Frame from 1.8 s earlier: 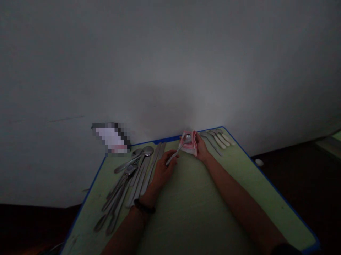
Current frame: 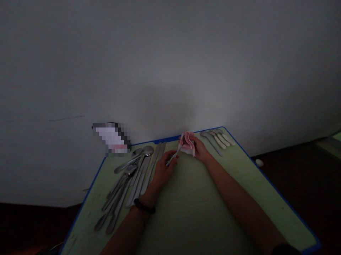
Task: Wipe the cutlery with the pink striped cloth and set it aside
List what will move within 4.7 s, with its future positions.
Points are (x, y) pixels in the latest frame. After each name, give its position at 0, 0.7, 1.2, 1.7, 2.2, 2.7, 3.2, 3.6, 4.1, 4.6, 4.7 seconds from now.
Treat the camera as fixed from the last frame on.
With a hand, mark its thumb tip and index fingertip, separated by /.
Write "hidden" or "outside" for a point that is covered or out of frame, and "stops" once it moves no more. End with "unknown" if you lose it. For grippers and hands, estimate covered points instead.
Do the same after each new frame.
metal spoon: (178, 150) (179, 150) (180, 150) (186, 150) stops
left hand: (176, 159)/(176, 152) (176, 159)/(177, 152) (176, 159)/(178, 152) (182, 166)/(184, 154) (180, 159)/(182, 160) (180, 160)/(181, 163) stops

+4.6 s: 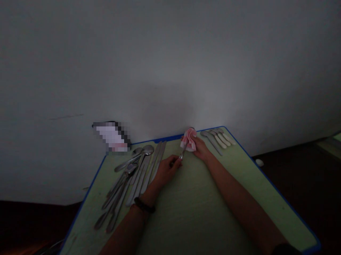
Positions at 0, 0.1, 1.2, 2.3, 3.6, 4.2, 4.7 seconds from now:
left hand: (181, 160)/(182, 163) (181, 160)/(182, 163) (177, 157)/(178, 157) (176, 158)/(177, 149) stops

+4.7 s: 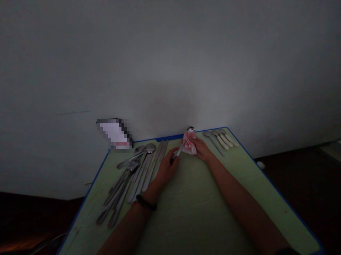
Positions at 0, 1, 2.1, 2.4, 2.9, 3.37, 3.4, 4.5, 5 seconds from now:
left hand: (179, 158)/(179, 149) (179, 158)/(179, 149) (179, 157)/(180, 148) (179, 157)/(180, 148) (179, 159)/(182, 151) (180, 159)/(183, 152) (180, 159)/(183, 152) (176, 156)/(177, 151) (180, 156)/(182, 160)

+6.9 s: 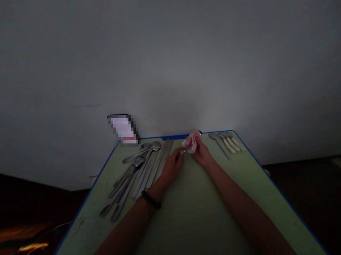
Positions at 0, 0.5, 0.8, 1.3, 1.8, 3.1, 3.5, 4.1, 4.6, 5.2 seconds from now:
right hand: (195, 136)/(192, 139) (195, 136)/(191, 139) (194, 136)/(191, 140) (193, 137)/(190, 140) (193, 138)/(189, 139) (193, 139)/(192, 137) (192, 142)/(193, 137) (193, 143)/(194, 136) (192, 140)/(193, 137) (192, 139)/(193, 138)

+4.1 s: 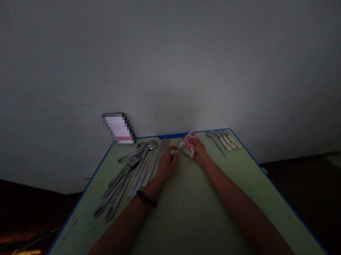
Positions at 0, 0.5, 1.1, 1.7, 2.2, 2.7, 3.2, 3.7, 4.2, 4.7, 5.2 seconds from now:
left hand: (177, 154)/(177, 150) (177, 155)/(177, 151) (178, 155)/(178, 151) (181, 156)/(181, 158) stops
right hand: (189, 141)/(190, 135) (188, 138)/(189, 135) (188, 138)/(189, 136) (192, 135)/(190, 135) (189, 142)/(190, 134) stops

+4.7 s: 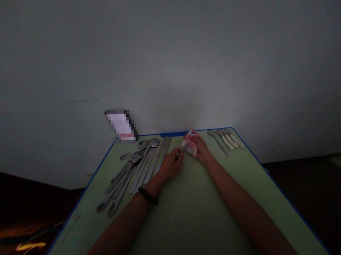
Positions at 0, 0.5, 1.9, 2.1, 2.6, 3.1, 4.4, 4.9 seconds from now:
right hand: (191, 140)/(192, 132) (191, 140)/(192, 132) (190, 140)/(192, 132) (190, 140)/(192, 132) (190, 136)/(188, 135) (197, 131)/(190, 133) (191, 134)/(189, 134) (191, 134)/(189, 134)

